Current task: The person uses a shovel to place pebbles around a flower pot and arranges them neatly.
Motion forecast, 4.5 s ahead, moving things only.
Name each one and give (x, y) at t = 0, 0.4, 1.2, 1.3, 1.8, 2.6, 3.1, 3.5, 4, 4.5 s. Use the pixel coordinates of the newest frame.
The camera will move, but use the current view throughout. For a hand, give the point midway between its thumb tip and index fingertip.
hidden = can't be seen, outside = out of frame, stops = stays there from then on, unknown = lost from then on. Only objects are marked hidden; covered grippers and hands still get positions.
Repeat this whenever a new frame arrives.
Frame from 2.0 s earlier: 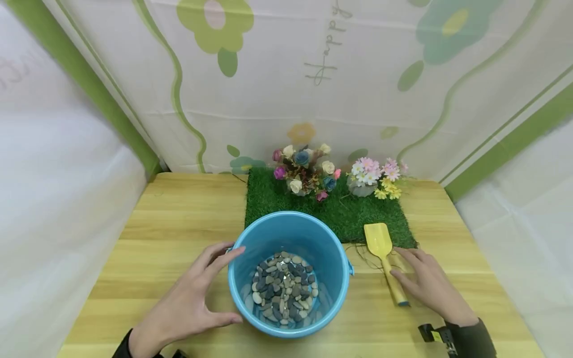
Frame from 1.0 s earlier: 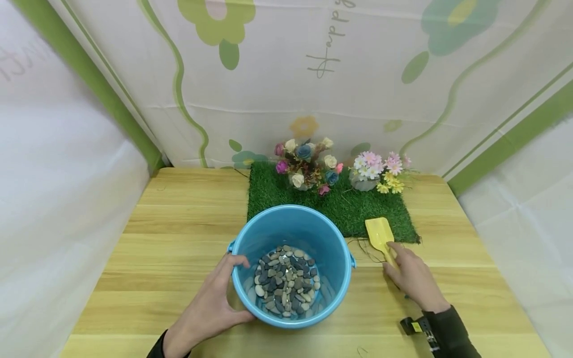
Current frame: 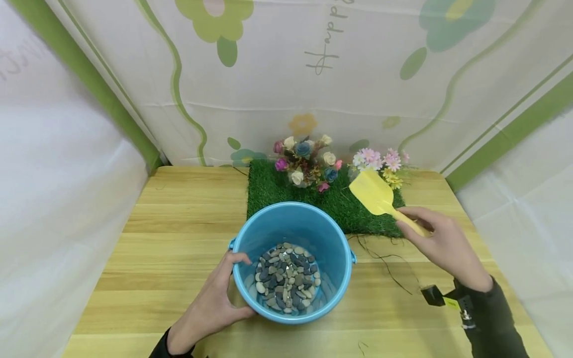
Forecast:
yellow plastic shovel: (380, 200) (346, 204) (299, 238) (298, 241) (290, 260) (287, 267) stops
right hand: (400, 221) (374, 220) (325, 242) (322, 246) (312, 252) (301, 260) (297, 261) (296, 260) (300, 259) (302, 261)

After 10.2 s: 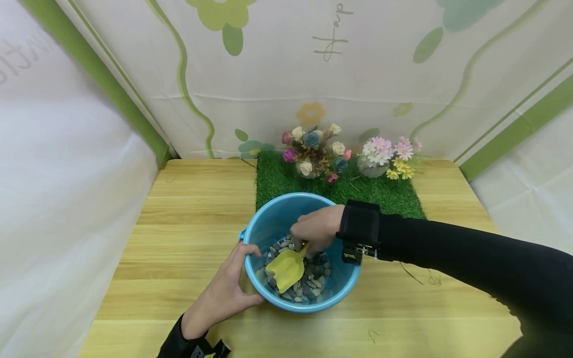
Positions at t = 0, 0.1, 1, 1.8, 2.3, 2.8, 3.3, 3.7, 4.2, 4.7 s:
right hand: (306, 260) (307, 260) (307, 258) (306, 248) (308, 249) (312, 252) (305, 252) (307, 252) (311, 254) (318, 255)

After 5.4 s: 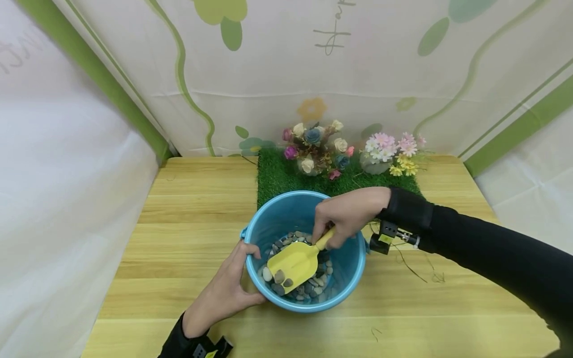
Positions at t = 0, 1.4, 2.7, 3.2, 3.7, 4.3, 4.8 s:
yellow plastic shovel: (302, 261) (371, 208) (418, 196) (418, 193) (422, 193) (419, 191) (417, 189)
small scoopful of gray-brown pebbles: (283, 279) (341, 212) (398, 190) stops
right hand: (322, 250) (400, 211) (437, 206) (435, 203) (440, 200) (438, 199) (433, 196)

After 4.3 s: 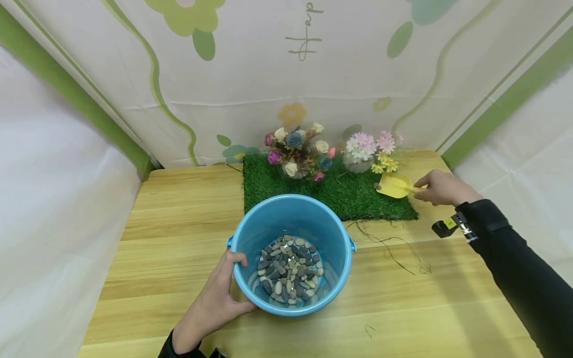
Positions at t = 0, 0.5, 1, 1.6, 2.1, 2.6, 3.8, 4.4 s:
yellow plastic shovel: (400, 187) (398, 185) (399, 186) (426, 182) (386, 177) (322, 204) (281, 250) (281, 255)
right hand: (418, 193) (413, 190) (413, 192) (450, 190) (417, 182) (347, 204) (289, 239) (290, 246)

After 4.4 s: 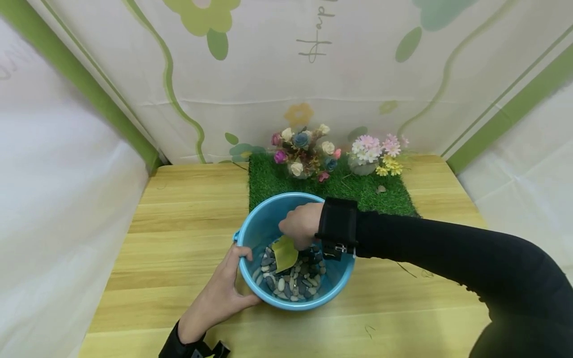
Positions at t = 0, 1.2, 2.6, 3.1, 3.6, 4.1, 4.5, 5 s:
right hand: (294, 243) (303, 250) (298, 250) (305, 250) (304, 252) (304, 253) (305, 251) (301, 253)

